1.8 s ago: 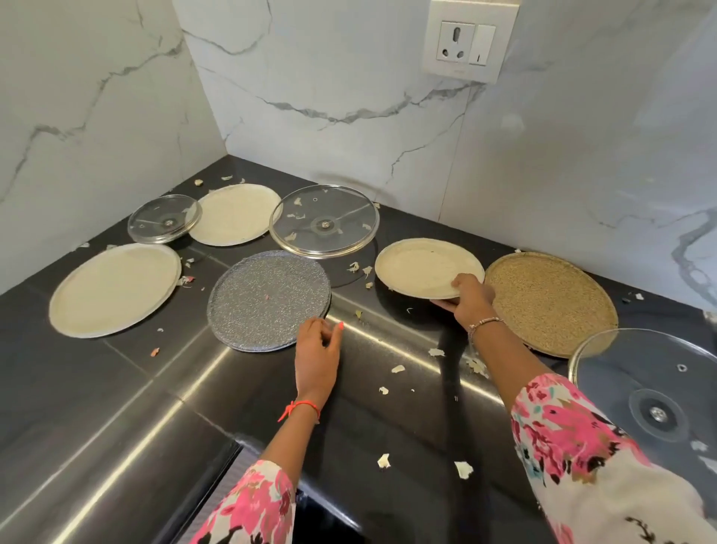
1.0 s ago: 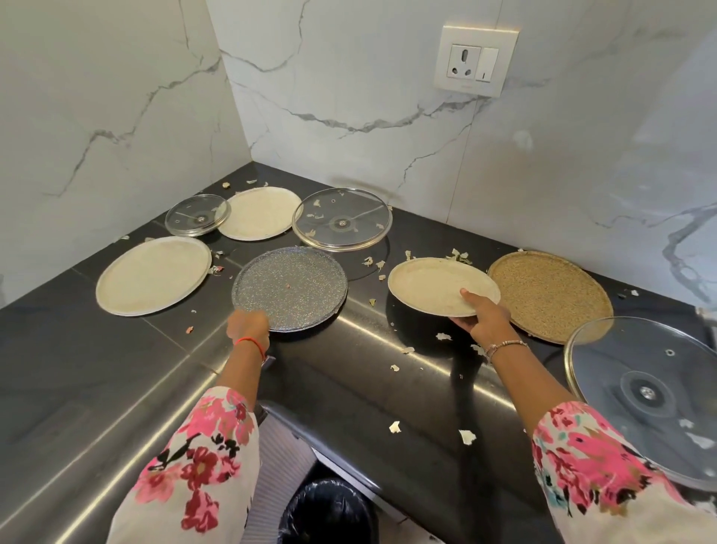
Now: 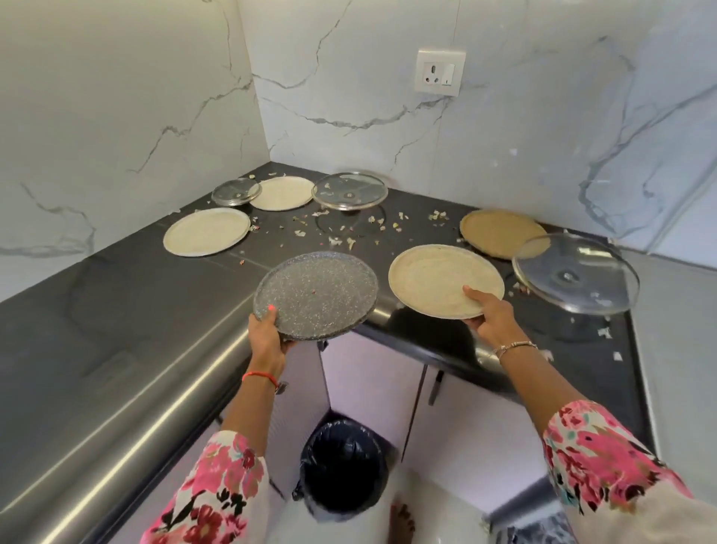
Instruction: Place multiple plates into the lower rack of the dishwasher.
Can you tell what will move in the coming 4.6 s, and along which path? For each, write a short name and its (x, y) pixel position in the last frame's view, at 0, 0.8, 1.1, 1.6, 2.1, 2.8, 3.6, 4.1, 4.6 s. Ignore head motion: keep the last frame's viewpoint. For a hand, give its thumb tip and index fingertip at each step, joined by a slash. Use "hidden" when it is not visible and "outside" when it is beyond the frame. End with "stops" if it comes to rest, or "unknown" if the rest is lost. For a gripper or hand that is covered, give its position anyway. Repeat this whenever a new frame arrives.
small cream plate: (445, 282) outside outside outside outside outside outside stops
grey speckled plate: (316, 295) outside outside outside outside outside outside outside outside
left hand: (275, 308)/(272, 303) outside outside outside outside outside outside outside outside
right hand: (459, 288)/(471, 288) outside outside outside outside outside outside outside outside

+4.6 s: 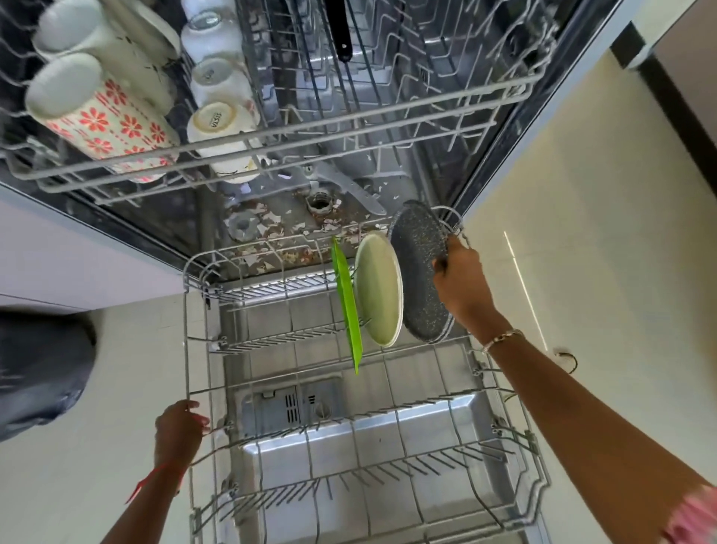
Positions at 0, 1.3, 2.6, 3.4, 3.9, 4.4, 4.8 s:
left hand: (192, 422)/(195, 408) outside unknown
right hand: (446, 258)/(442, 242) (312, 345)/(331, 271) unknown

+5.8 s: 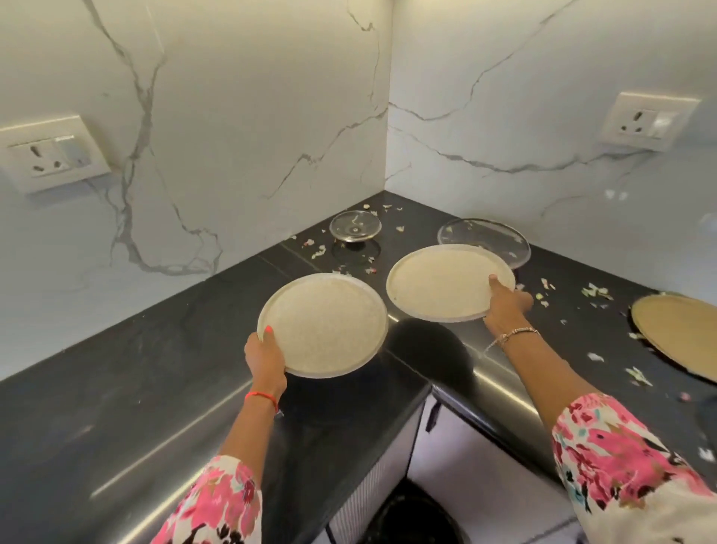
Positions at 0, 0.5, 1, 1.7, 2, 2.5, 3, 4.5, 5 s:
large cream plate: (323, 324) (345, 439) outside outside outside outside outside outside outside
large cream plate: (449, 283) (551, 472) outside hidden hidden outside outside outside outside
left hand: (266, 330)/(271, 335) (290, 467)/(286, 460) outside outside unknown
right hand: (490, 276)/(507, 288) (617, 521)/(625, 520) outside unknown

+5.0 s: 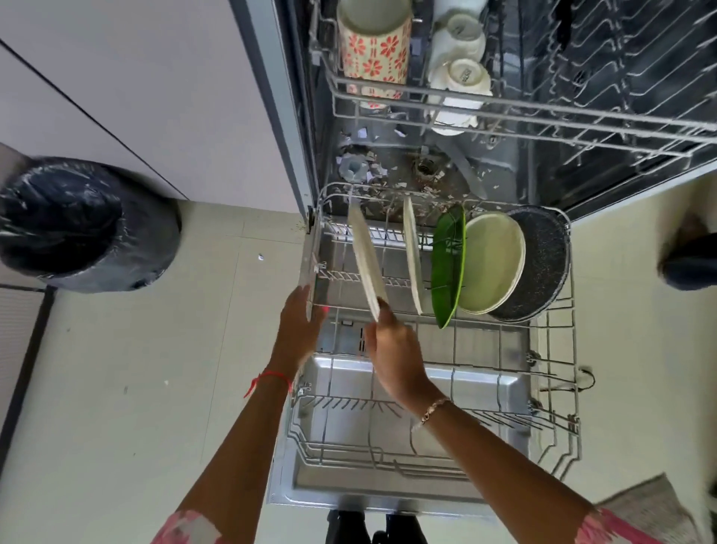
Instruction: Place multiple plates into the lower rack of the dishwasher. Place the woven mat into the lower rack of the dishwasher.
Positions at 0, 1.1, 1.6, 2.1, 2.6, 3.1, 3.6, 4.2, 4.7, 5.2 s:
large cream plate: (366, 258) (379, 232) (396, 225) (397, 237) (398, 259) stops
left hand: (323, 301)/(308, 281) (304, 328)/(300, 296) (304, 327)/(301, 296) (304, 329)/(301, 296) (319, 331)/(304, 299) (331, 481)/(299, 385) unknown
right hand: (369, 319)/(374, 302) (364, 284)/(372, 278) (376, 264)/(385, 259) (389, 272)/(393, 270) (387, 298)/(399, 287) (429, 452)/(442, 404) unknown

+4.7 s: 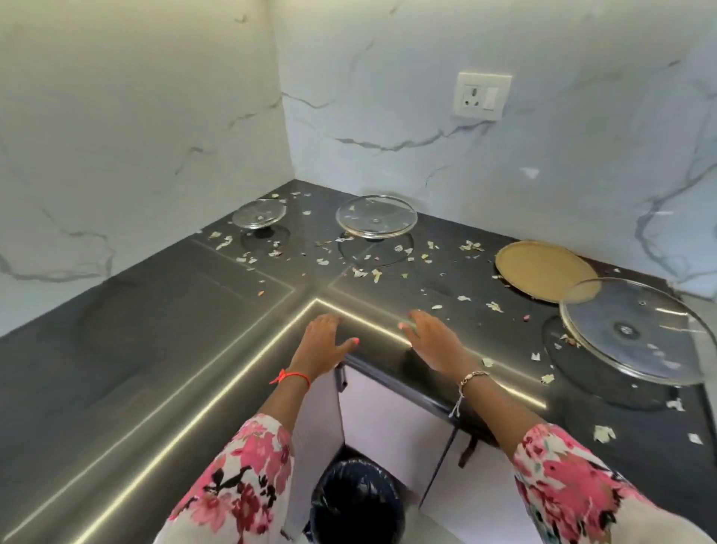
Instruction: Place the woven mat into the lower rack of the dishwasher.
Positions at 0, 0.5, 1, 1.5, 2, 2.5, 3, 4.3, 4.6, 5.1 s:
round tan woven-look mat: (547, 271) (547, 271) (543, 268) (525, 254) (492, 288) (506, 528) outside outside outside outside
left hand: (355, 339)/(342, 318) (450, 285)/(445, 269) (458, 284)/(452, 271) (457, 287)/(451, 271) (422, 336)/(416, 316) outside/(390, 529) outside outside outside outside
right hand: (402, 324)/(409, 322) (524, 276)/(526, 289) (537, 285)/(525, 294) (516, 264)/(535, 270) (515, 306)/(519, 306) outside outside outside outside outside

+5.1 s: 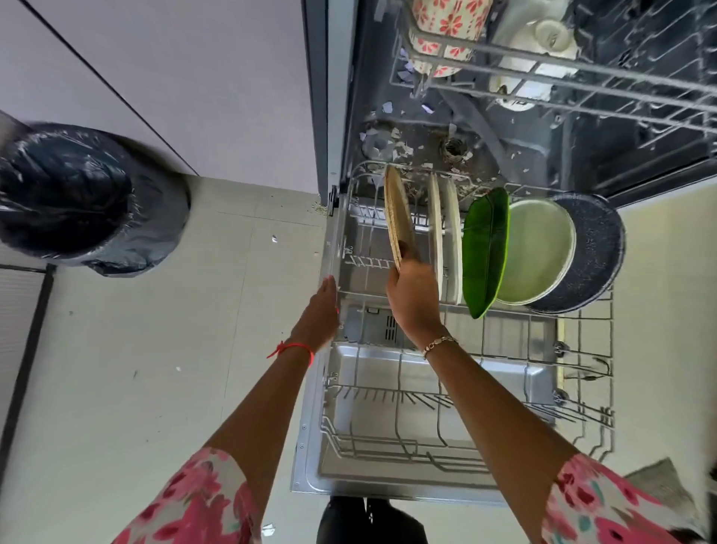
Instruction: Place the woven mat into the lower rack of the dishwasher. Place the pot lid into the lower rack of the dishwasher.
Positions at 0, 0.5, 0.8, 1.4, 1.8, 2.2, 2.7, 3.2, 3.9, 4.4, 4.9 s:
round tan woven-look mat: (399, 222) (402, 215) (410, 213) (417, 222) (423, 249) (423, 249) (423, 249) hidden hidden hidden hidden
left hand: (327, 310)/(329, 274) (333, 309)/(335, 277) (334, 310)/(334, 276) (334, 310)/(334, 276) (336, 308)/(337, 285) (347, 344)/(329, 301) unknown
right hand: (395, 258)/(397, 256) (397, 254)/(400, 254) (403, 251)/(406, 245) (407, 260)/(423, 243) (411, 274)/(426, 246) (439, 323)/(447, 292) unknown

